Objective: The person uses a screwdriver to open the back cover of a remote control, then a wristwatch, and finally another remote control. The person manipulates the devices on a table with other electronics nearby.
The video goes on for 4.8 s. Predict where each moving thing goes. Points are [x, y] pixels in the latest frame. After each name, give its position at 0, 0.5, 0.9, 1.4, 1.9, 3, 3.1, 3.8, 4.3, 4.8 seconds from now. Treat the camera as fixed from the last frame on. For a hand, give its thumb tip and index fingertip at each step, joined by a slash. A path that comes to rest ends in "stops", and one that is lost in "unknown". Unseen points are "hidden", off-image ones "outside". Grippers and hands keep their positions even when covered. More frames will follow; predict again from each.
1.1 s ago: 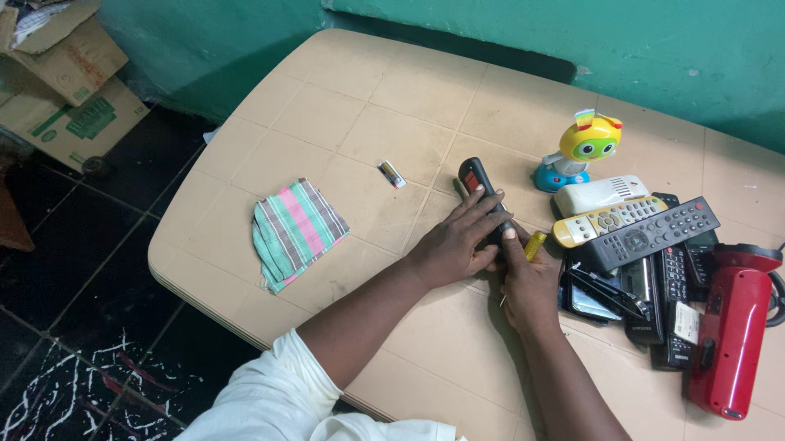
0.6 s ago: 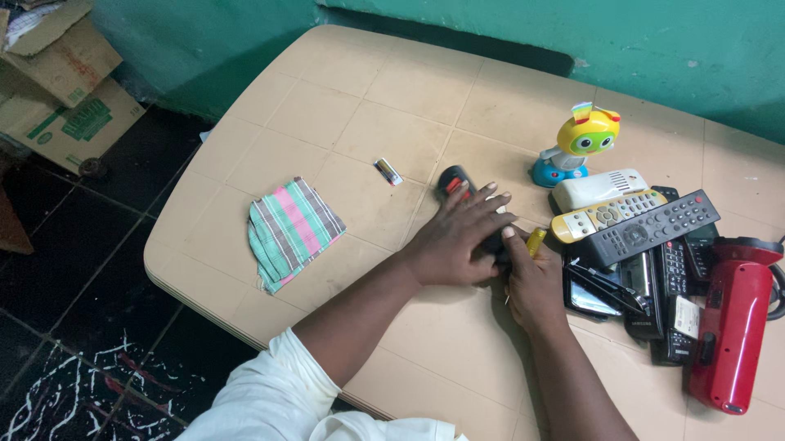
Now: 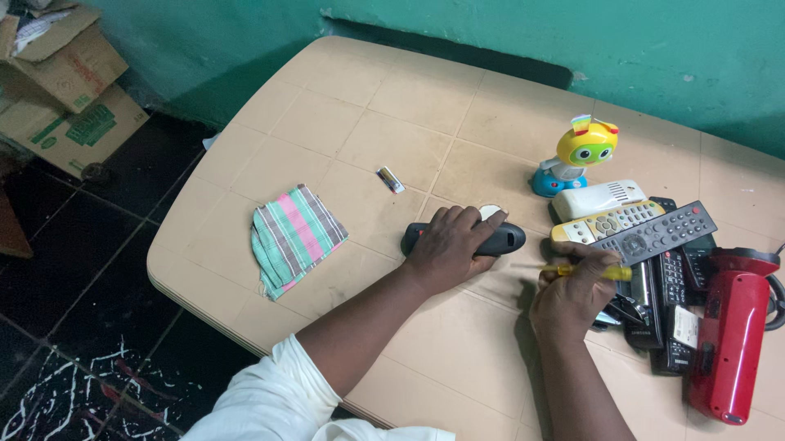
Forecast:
yellow-handled screwdriver: [577, 271] [577, 261] [569, 259] [565, 259] [564, 253] stops
right hand: [615, 253]/[562, 251] [554, 241]/[559, 239] [542, 244]/[546, 240] [539, 244]/[543, 242] [536, 242]/[537, 240] [537, 241]/[537, 243] [532, 242]/[532, 242] [548, 237]/[535, 238] [544, 242]/[533, 241] [546, 243]/[536, 241]

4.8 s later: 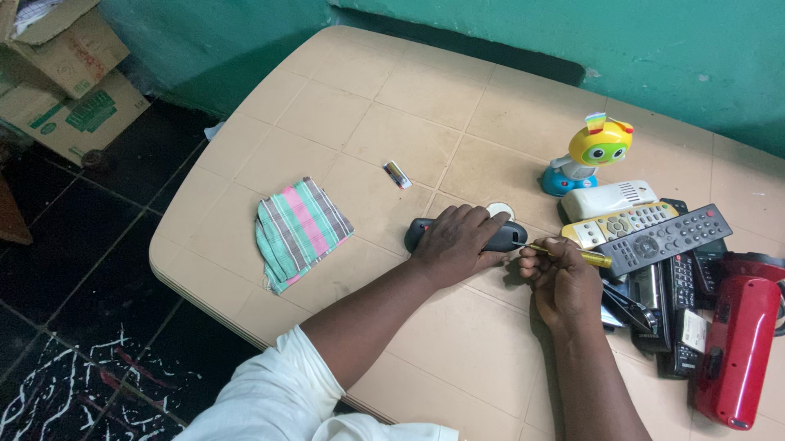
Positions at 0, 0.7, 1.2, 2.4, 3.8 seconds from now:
black remote-like device with red patch: [466, 235] [468, 236] [471, 234] [478, 233] [504, 229]
yellow-handled screwdriver: [567, 254] [565, 257] [567, 261] [550, 264] [577, 257]
left hand: [503, 262]/[503, 214] [501, 260]/[508, 213] [503, 258]/[506, 213] [502, 255]/[506, 216] [501, 237]/[487, 211]
right hand: [553, 243]/[543, 241] [553, 241]/[544, 238] [552, 242]/[545, 241] [524, 246]/[540, 225] [556, 235]/[560, 223]

